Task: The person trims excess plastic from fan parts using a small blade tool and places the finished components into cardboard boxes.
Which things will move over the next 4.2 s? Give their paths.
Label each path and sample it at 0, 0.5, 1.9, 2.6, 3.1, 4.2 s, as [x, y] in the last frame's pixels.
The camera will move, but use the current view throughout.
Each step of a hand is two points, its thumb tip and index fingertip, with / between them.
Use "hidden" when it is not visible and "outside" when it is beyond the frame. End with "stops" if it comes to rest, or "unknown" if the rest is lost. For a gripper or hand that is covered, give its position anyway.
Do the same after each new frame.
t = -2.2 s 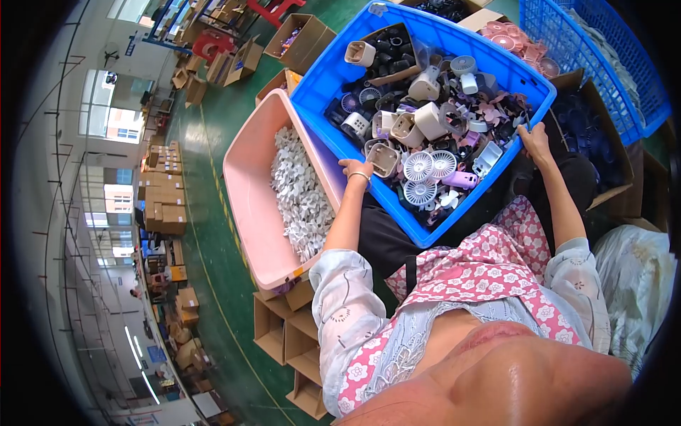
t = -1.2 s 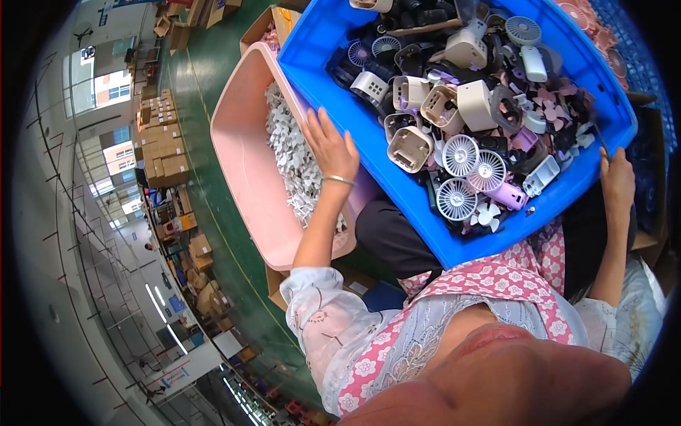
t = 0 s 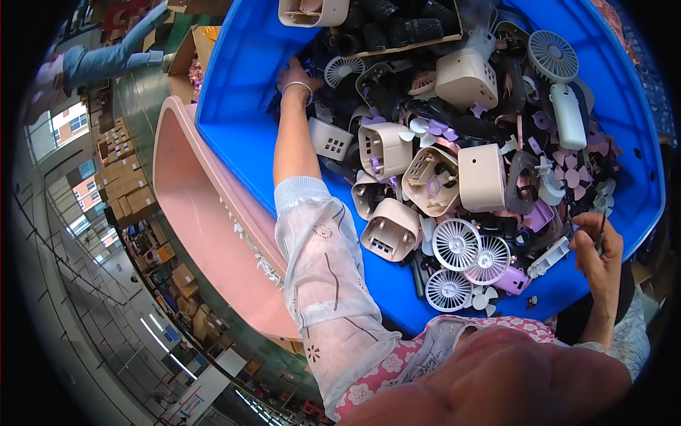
black-handled blade tool: [601, 232] [593, 238] [565, 249] [560, 239] [553, 240] [554, 285]
white perforated fan housing: [330, 140] [330, 140] [378, 139] stops
left hand: [322, 84]/[294, 61] [330, 87]/[306, 61] [368, 128]/[345, 124] [357, 70]/[342, 54] [348, 82]/[341, 73] [469, 333]/[457, 297]
right hand: [580, 232]/[579, 223] [574, 236]/[573, 230] [559, 258]/[566, 248] [557, 243]/[562, 223] [550, 246]/[556, 228] [553, 292]/[564, 280]

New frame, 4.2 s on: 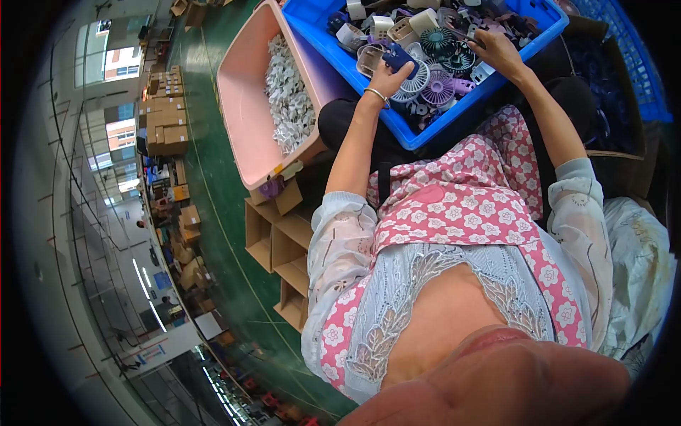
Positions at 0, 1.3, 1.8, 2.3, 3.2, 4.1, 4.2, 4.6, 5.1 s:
black-handled blade tool: [467, 38] outside hidden hidden [445, 2] [459, 1] [453, 1] [428, 4] [465, 24]
navy fan handle shell: [398, 59] outside hidden hidden hidden hidden hidden hidden hidden
dark green fan grille: [437, 43] [437, 43] [437, 43] [432, 27] outside outside outside [414, 23] [444, 49]
dark green fan grille: [459, 56] [459, 56] [459, 56] [459, 56] [459, 56] [391, 26] [398, 27] [400, 42] hidden
left hand: [411, 63]/[404, 57] [400, 50]/[404, 51] [382, 43]/[402, 47] [380, 44]/[373, 42] [375, 8]/[416, 20] [367, 11]/[383, 5] [375, 11]/[388, 6] [395, 18]/[411, 15] [425, 38]/[436, 37]
right hand: [469, 42]/[480, 42] outside [616, 84]/[620, 80] [426, 51]/[433, 22] outside outside outside [419, 15]/[419, 22] [448, 50]/[453, 40]

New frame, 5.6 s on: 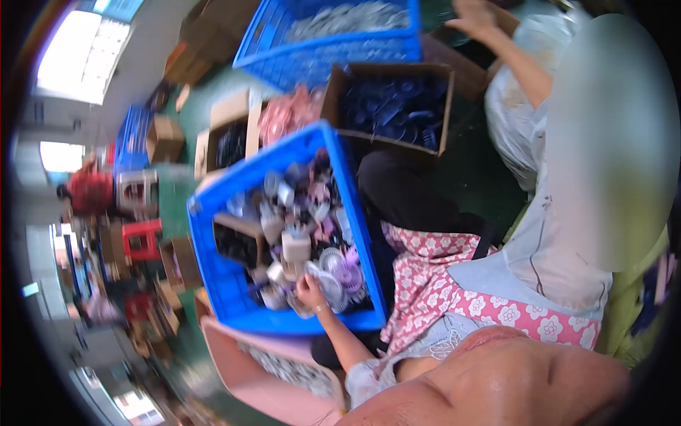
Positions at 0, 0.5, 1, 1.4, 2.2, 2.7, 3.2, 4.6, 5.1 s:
black-handled blade tool: hidden hidden hidden hidden hidden hidden hidden [409, 406] [422, 336]
navy fan handle piece: hidden [317, 293] [315, 294] [316, 294] [315, 295] [306, 339] [306, 339] [306, 339] [300, 315]
left hand: [308, 274]/[310, 275] [323, 292]/[317, 294] [326, 290]/[323, 292] [328, 289]/[324, 292] [331, 296]/[322, 296] outside outside [246, 409]/[229, 403] [316, 297]/[308, 295]
right hand: [455, 24]/[466, 3] [353, 79]/[354, 79] unknown

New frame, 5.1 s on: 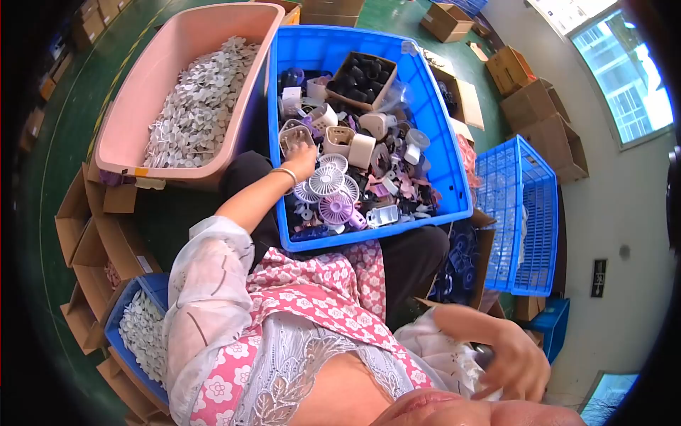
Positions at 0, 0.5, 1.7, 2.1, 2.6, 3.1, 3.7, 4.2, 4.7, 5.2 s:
black-handled blade tool: [481, 357] [400, 214] [485, 257] [466, 219] [388, 128] [379, 138] [381, 133] [370, 145] [373, 144] [355, 153]
navy fan handle piece: [323, 157] [319, 144] [491, 235] hidden hidden hidden hidden hidden hidden hidden
white round fan grille: [326, 180] [326, 180] [340, 169] [344, 147] [352, 119] [357, 113] [363, 119] [352, 134] [357, 132] [344, 143]
left hand: [306, 163]/[309, 153] [315, 143]/[315, 136] [350, 195]/[351, 166] [355, 120]/[362, 132] [358, 102]/[367, 98] [361, 99]/[368, 106] [369, 115]/[375, 111] [358, 138]/[365, 125] [370, 135]/[363, 125] [361, 127]/[364, 133]
right hand: [529, 388]/[510, 402] [385, 209]/[377, 203] [491, 241]/[489, 241] [458, 207]/[455, 200] [379, 130]/[377, 126] [380, 140]/[374, 133] [384, 140]/[377, 134] [373, 154]/[366, 154] [379, 155]/[379, 147] [365, 171]/[363, 157]

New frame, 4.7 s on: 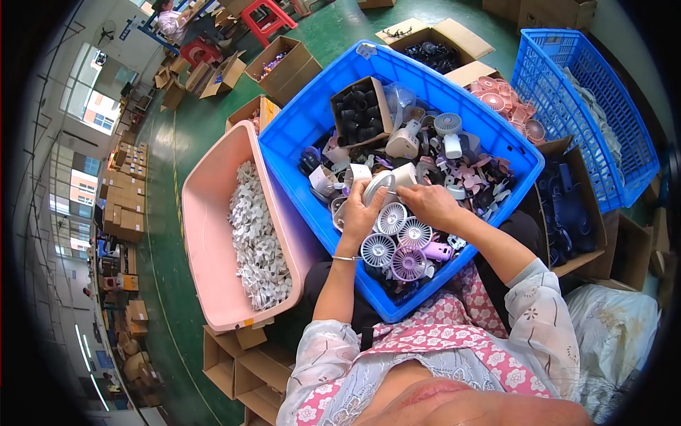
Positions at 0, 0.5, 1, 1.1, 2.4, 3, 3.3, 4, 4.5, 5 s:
black-handled blade tool: [396, 193] [388, 211] [391, 220] [387, 202] [389, 195] hidden hidden [572, 166] [455, 207] [429, 217]
white round fan grille: [378, 190] [374, 208] [370, 202] [348, 194] [376, 192] [372, 197] [364, 196] [565, 123] hidden hidden
left hand: [385, 191]/[376, 182] [371, 192]/[383, 186] [348, 187]/[363, 180] [328, 185]/[349, 177] [377, 196]/[375, 181] [377, 205]/[365, 203] [371, 207]/[353, 202] [394, 227]/[392, 202] [378, 223]/[373, 215] [400, 220]/[396, 210]
right hand: [408, 199]/[403, 191] [409, 219]/[398, 208] [388, 226]/[391, 228] [392, 210]/[390, 216] [400, 210]/[389, 193] [391, 213]/[384, 206] [392, 215]/[388, 211] [575, 130]/[573, 138] [440, 188]/[429, 188] [409, 208]/[411, 208]

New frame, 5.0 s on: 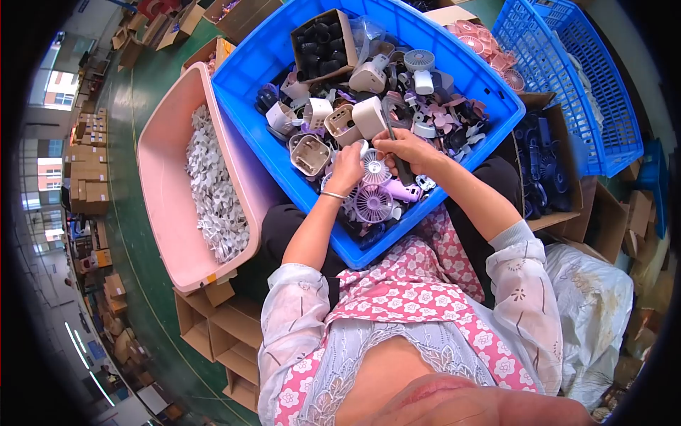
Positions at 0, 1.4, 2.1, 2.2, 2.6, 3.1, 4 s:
black-handled blade tool: [397, 154] [390, 119] [386, 111] [385, 109] [379, 115] hidden hidden
white round fan grille: [361, 150] [300, 162] stops
purple round fan grille: [373, 203] [355, 129] [352, 125] [353, 124] [354, 138] [361, 137] [373, 145]
left hand: [363, 157]/[359, 147] [320, 118]/[349, 129] [320, 113]/[341, 112] [311, 114]/[344, 118] [350, 139]/[351, 125] [357, 149]/[354, 140] [367, 157]/[360, 149]
right hand: [374, 143]/[376, 144] [369, 122]/[373, 122] [369, 129]/[365, 121] [376, 123]/[367, 114] [370, 128]/[363, 103] [364, 147]/[364, 138] [370, 151]/[373, 140]

